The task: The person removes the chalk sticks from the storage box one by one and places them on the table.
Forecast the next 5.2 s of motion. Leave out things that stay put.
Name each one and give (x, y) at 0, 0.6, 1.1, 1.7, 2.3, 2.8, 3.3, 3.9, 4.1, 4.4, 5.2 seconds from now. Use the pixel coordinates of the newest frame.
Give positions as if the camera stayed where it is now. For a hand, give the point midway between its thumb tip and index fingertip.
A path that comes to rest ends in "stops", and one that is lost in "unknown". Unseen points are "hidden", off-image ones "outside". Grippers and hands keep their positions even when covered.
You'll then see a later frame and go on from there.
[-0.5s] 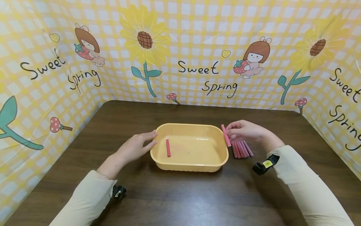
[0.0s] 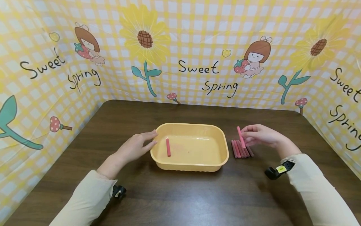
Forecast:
pink chalk stick: (241, 137) (252, 141) (253, 146) (250, 148) stops
right hand: (233, 135) (245, 138) (245, 144) (243, 143) (224, 130) (201, 128) (182, 131) (169, 139) (166, 142) (165, 144) (165, 145)

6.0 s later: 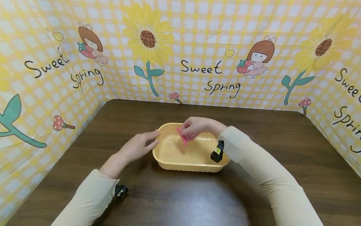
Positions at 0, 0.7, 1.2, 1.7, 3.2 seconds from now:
reddish-pink chalk stick: (182, 136) (200, 134) (212, 135) (223, 136) (256, 144)
right hand: (176, 135) (192, 133) (204, 133) (215, 135) (247, 141)

